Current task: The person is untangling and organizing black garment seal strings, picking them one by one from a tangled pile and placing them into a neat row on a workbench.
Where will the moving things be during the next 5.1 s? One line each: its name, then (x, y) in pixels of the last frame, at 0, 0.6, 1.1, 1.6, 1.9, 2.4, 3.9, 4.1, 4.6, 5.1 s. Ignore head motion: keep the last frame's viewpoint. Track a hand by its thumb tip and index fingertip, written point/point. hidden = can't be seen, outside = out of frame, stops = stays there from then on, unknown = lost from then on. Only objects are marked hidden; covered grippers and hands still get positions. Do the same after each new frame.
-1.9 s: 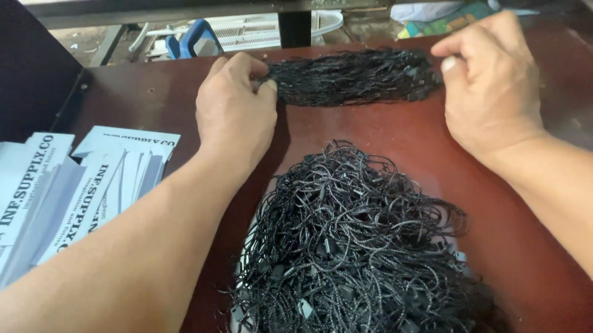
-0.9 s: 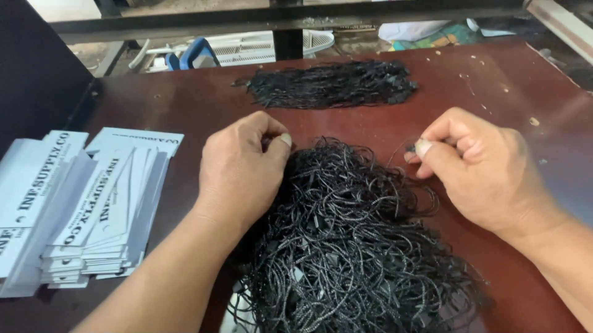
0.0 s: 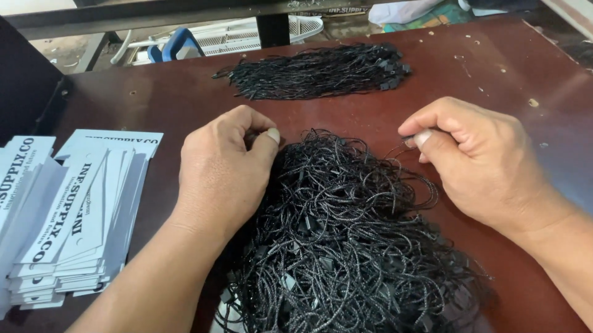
black seal string: (393, 153) (398, 150) (405, 147) (384, 135) (410, 95) (363, 57) (331, 93) (328, 94) (326, 93) hidden
left hand: (268, 133)/(276, 140) (267, 131)/(276, 139) (267, 133)/(274, 141) (370, 118)/(368, 43) (340, 99)/(339, 108) (294, 78)/(300, 83) (244, 92)/(249, 98) (246, 86)/(249, 92) (246, 89)/(246, 93) (262, 110)/(270, 111)
right hand: (429, 136)/(406, 137) (421, 140)/(412, 133) (440, 129)/(430, 130) (388, 93)/(371, 80) (427, 17)/(425, 8) (441, 22)/(435, 20) (411, 78)/(402, 80) (405, 75)/(396, 76) (400, 69)/(394, 69) (376, 141)/(365, 132)

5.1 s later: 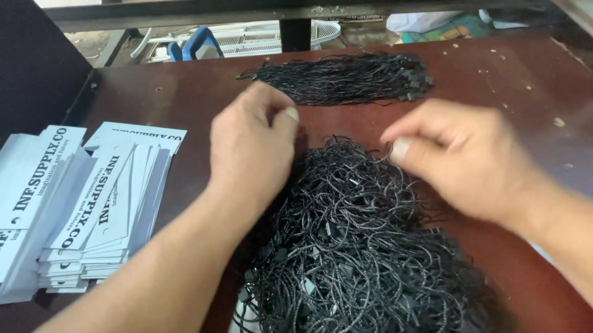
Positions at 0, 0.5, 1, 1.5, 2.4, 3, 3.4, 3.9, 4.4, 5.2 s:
black seal string: hidden (391, 165) (409, 172) (405, 126) (353, 104) (352, 97) (352, 94) hidden hidden hidden
black seal string: hidden hidden hidden hidden hidden hidden hidden hidden (425, 192) (420, 169)
left hand: (285, 112)/(292, 114) (290, 121)/(295, 134) (290, 122)/(296, 135) (421, 114)/(417, 109) (271, 103)/(269, 114) (271, 92)/(274, 97) (270, 91)/(269, 88) (267, 118)/(274, 118) (274, 127)/(282, 136) (275, 127)/(283, 134)
right hand: (397, 150)/(385, 140) (403, 169)/(391, 163) (415, 146)/(415, 156) (398, 73)/(395, 72) (429, 94)/(428, 92) (427, 77)/(425, 78) (432, 74)/(425, 71) (429, 170)/(413, 170) (429, 185)/(437, 194) (440, 175)/(440, 174)

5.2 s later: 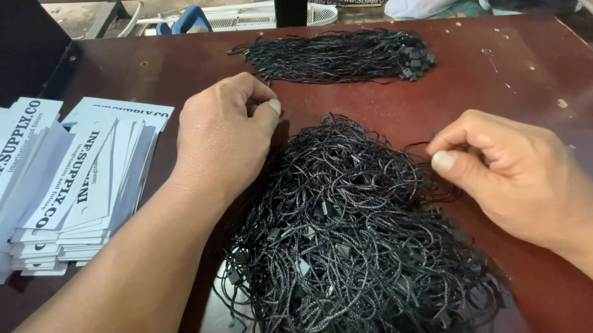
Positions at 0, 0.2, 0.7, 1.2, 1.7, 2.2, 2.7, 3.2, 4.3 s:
black seal string: (419, 150) (424, 174) (422, 163) (422, 157) (431, 154) (433, 154) (439, 150) (433, 150) (396, 99)
left hand: (267, 103)/(275, 112) (268, 103)/(276, 112) (266, 102)/(275, 111) (264, 103)/(275, 113) (267, 101)/(275, 110) (262, 106)/(274, 115) (265, 105)/(275, 111) (267, 102)/(275, 110) (399, 114)/(403, 111)
right hand: (439, 156)/(439, 155) (431, 171)/(439, 178) (439, 160)/(426, 145) (442, 153)/(451, 163) (463, 142)/(449, 142) (466, 143)/(450, 138) (462, 138)/(479, 135) (476, 137)/(450, 132) (384, 46)/(401, 48)

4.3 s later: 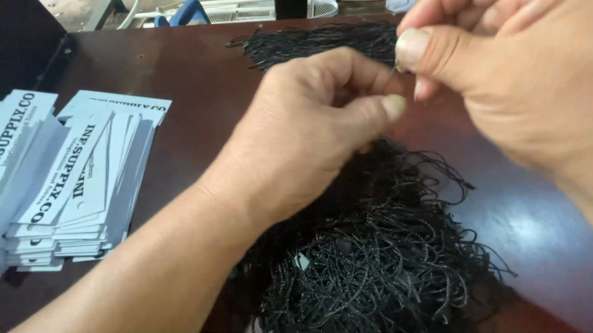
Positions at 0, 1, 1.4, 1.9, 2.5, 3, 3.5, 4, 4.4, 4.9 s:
black seal string: (398, 88) (368, 70) (346, 70) (346, 65) (343, 67) hidden hidden hidden hidden hidden
black seal string: hidden hidden hidden hidden hidden hidden (413, 158) (410, 163) (418, 151) (411, 116)
left hand: (403, 103)/(406, 100) (289, 79)/(274, 103) (258, 69)/(252, 86) (264, 55)/(259, 63) (254, 59)/(258, 66) (239, 69)/(245, 79) (244, 69)/(251, 82) (245, 70)/(250, 82) (250, 73)/(254, 87) (424, 76)/(398, 67)
right hand: (387, 33)/(404, 35) (464, 58)/(454, 55) (443, 70)/(423, 62) (428, 51)/(423, 51) (423, 55)/(423, 47) (446, 50)/(451, 49) (414, 151)/(414, 163) (419, 161)/(405, 157) (431, 142)/(436, 146) (396, 88)/(416, 73)

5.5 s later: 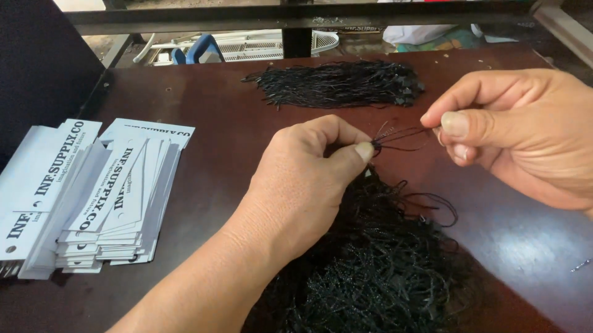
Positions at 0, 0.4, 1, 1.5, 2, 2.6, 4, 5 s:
black seal string: (400, 137) (433, 107) (407, 84) (349, 104) (343, 97) hidden hidden hidden
black seal string: hidden hidden hidden hidden hidden hidden (410, 95) (354, 92)
left hand: (368, 148)/(371, 162) (370, 151)/(358, 164) (326, 93)/(342, 105) (272, 109)/(270, 115) (269, 98)/(269, 101) (272, 119)/(272, 121) (384, 116)/(383, 123) (280, 91)/(276, 90)
right hand: (441, 126)/(428, 120) (540, 20)/(510, 19) (488, 69)/(487, 71) (425, 101)/(427, 100) (407, 84)/(410, 82) (402, 155)/(392, 146) (444, 60)/(445, 70) (427, 76)/(425, 76)

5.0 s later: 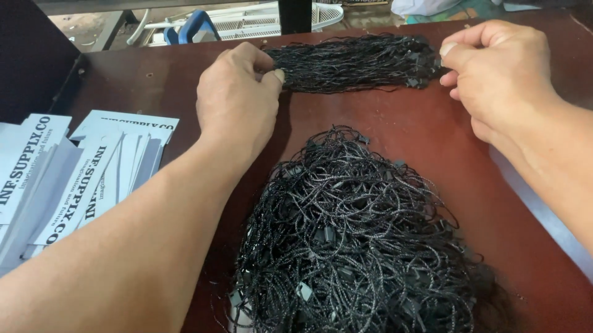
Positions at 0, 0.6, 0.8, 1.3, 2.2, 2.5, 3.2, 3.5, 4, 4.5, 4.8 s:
black seal string: hidden hidden hidden (413, 177) (410, 144) (411, 126) (365, 72) (355, 80) (354, 78) hidden hidden
black seal string: hidden hidden hidden hidden hidden hidden hidden hidden hidden (404, 183) (412, 165)
left hand: (274, 74)/(270, 73) (275, 102)/(264, 102) (271, 100)/(265, 90) (268, 111)/(268, 104) (271, 113)/(278, 113) (438, 137)/(425, 116) (263, 81)/(269, 98) (266, 82)/(270, 91) (268, 81)/(270, 83) (306, 149)/(305, 148) (300, 145)/(301, 147)
right hand: (446, 52)/(444, 53) (320, 85)/(253, 82) (382, 105)/(343, 92) (426, 178)/(413, 180) (437, 139)/(424, 136) (408, 75)/(400, 63) (462, 53)/(468, 44) (438, 66)/(442, 64) (434, 62)/(433, 59) (416, 188)/(409, 188) (438, 161)/(434, 168)

